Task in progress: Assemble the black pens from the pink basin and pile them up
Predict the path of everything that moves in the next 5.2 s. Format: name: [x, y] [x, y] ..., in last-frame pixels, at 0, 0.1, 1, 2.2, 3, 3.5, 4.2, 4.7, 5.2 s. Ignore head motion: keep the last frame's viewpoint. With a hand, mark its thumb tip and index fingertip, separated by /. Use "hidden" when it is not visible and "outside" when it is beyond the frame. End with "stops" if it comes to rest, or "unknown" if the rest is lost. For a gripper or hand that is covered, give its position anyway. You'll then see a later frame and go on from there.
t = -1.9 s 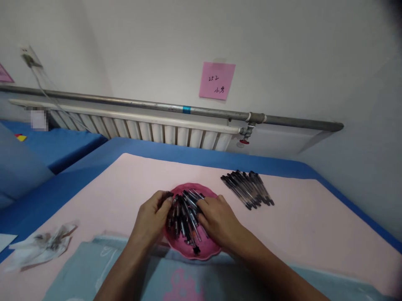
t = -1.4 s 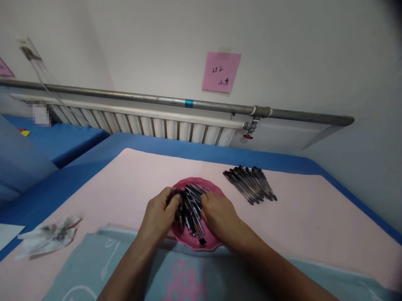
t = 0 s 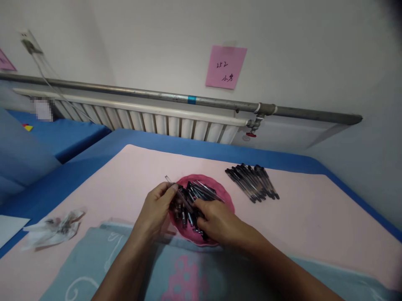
black pen with clear barrel: [178, 192] [177, 193] [202, 198] [206, 200] [190, 194] [181, 192] [176, 193] stops
left hand: [181, 183]/[180, 193] [180, 183]/[179, 193] [205, 204]/[212, 200] [206, 208]/[214, 201] [196, 195]/[200, 189] [186, 183]/[186, 194] [184, 181]/[184, 189] stops
right hand: [202, 217]/[195, 216] [204, 213]/[197, 211] [219, 181]/[223, 179] [218, 183]/[222, 182] [217, 182]/[217, 183] [225, 186]/[220, 190] [204, 229]/[204, 234] [202, 229]/[204, 233] [206, 216]/[204, 220]

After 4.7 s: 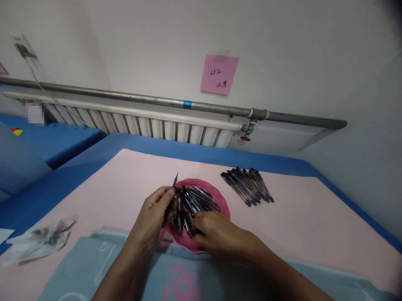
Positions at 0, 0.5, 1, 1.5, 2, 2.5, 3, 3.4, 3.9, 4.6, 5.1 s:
black pen with clear barrel: [171, 198] [171, 199] [171, 198] [185, 207] [190, 206] [190, 205] [182, 205] [182, 205] [184, 203] [192, 205] [193, 204]
left hand: [178, 187]/[178, 196] [178, 187]/[178, 196] [178, 189]/[178, 199] [192, 201]/[192, 210] [193, 204]/[198, 204] [199, 212]/[198, 192] [185, 192]/[185, 202] [187, 193]/[185, 203] [191, 197]/[190, 205] [195, 202]/[196, 209] [195, 202]/[196, 209]
right hand: [198, 235]/[199, 239] [202, 221]/[200, 225] [192, 228]/[191, 228] [209, 182]/[210, 179] [200, 194]/[202, 190] [193, 205]/[193, 192] [208, 212]/[204, 217] [204, 220]/[202, 226] [205, 198]/[199, 198] [205, 190]/[206, 191] [203, 195]/[201, 192]

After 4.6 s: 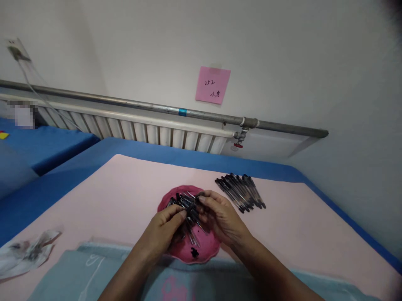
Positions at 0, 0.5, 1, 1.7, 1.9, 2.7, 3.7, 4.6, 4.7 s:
black pen with clear barrel: [185, 213] [187, 212] [188, 212] [186, 222] [191, 244] outside outside outside outside
crumpled ink-stained white tissue: [28, 253] [28, 253] [28, 253] [28, 253] [28, 253] [89, 244] [158, 264] [153, 261] [153, 259]
left hand: [188, 210]/[189, 217] [189, 210]/[190, 217] [188, 212]/[190, 216] [190, 214]/[189, 219] [190, 244]/[198, 245] [68, 260]/[82, 247] [161, 277]/[167, 270] [145, 261]/[148, 257] [145, 261]/[150, 256]
right hand: [198, 198]/[200, 198] [196, 203]/[195, 200] [197, 202]/[195, 203] [189, 213]/[184, 206] [190, 231]/[188, 218] [173, 291]/[174, 284] [170, 289]/[170, 291] [172, 284]/[169, 286] [171, 284]/[169, 286]

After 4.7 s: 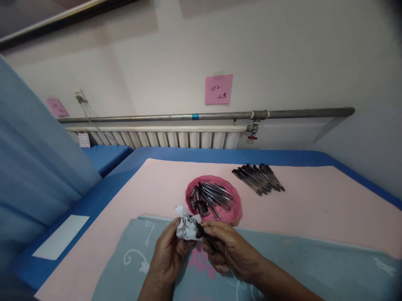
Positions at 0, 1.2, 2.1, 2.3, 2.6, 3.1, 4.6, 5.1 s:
black pen with clear barrel: [212, 242] [203, 231] [197, 226] [195, 225] [194, 226] [194, 227] [195, 223] [192, 233]
crumpled ink-stained white tissue: [188, 225] [186, 223] [178, 220] [177, 219] [176, 218] [176, 219] [169, 216] [181, 227]
left hand: [183, 218]/[186, 217] [187, 217]/[186, 218] [180, 215]/[177, 215] [178, 214]/[176, 215] [177, 214]/[174, 214] [176, 213]/[173, 213] [168, 211]/[166, 211] [182, 223]/[180, 218]
right hand: [202, 226]/[201, 231] [200, 238]/[202, 238] [199, 231]/[198, 233] [201, 229]/[201, 237] [199, 233]/[198, 237] [197, 237]/[198, 237] [201, 222]/[203, 233] [196, 229]/[203, 243]

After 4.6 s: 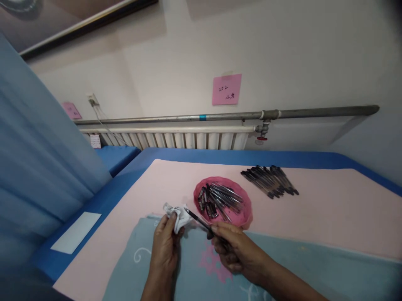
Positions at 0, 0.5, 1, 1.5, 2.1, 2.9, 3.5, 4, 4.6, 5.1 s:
black pen with clear barrel: [204, 225] [202, 235] [201, 226] [201, 231] [206, 223] [202, 232] [194, 222] [198, 232] [190, 232] [191, 227]
crumpled ink-stained white tissue: [178, 217] [190, 228] [191, 222] [191, 225] [187, 217] [188, 222] [199, 226] [181, 218] [129, 214] [117, 223]
left hand: [178, 211]/[175, 211] [192, 224]/[189, 218] [194, 218]/[192, 219] [194, 219]/[192, 220] [187, 223]/[182, 216] [190, 219]/[187, 216] [204, 227]/[203, 217] [183, 217]/[178, 215] [137, 215]/[134, 212] [173, 224]/[170, 217]
right hand: [211, 224]/[213, 235] [206, 231]/[214, 245] [207, 237]/[207, 241] [204, 240]/[207, 244] [213, 228]/[214, 236] [206, 240]/[203, 241] [206, 236]/[208, 249] [208, 239]/[210, 255] [206, 243]/[209, 259] [205, 243]/[207, 258]

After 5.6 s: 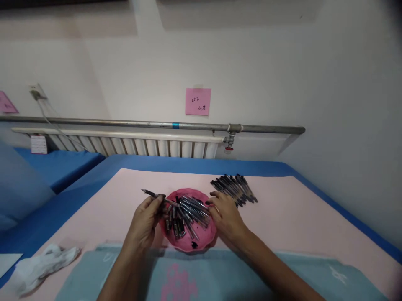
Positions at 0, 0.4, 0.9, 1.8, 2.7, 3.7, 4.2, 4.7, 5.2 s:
black pen with clear barrel: [161, 198] [156, 200] [159, 202] [162, 206] [164, 207] [162, 208] [151, 205] stops
left hand: [166, 195]/[164, 197] [162, 198]/[161, 202] [164, 200]/[163, 204] [169, 205]/[167, 204] [171, 204]/[169, 206] [167, 205]/[168, 208] [158, 200]/[158, 207] [152, 199]/[154, 202] [152, 199]/[154, 203]
right hand: [211, 204]/[204, 203] [207, 206]/[201, 207] [205, 201]/[203, 202] [188, 204]/[191, 202] [188, 208]/[187, 209] [185, 215]/[184, 215] [183, 229]/[178, 224] [179, 228]/[173, 221] [176, 221]/[174, 224]

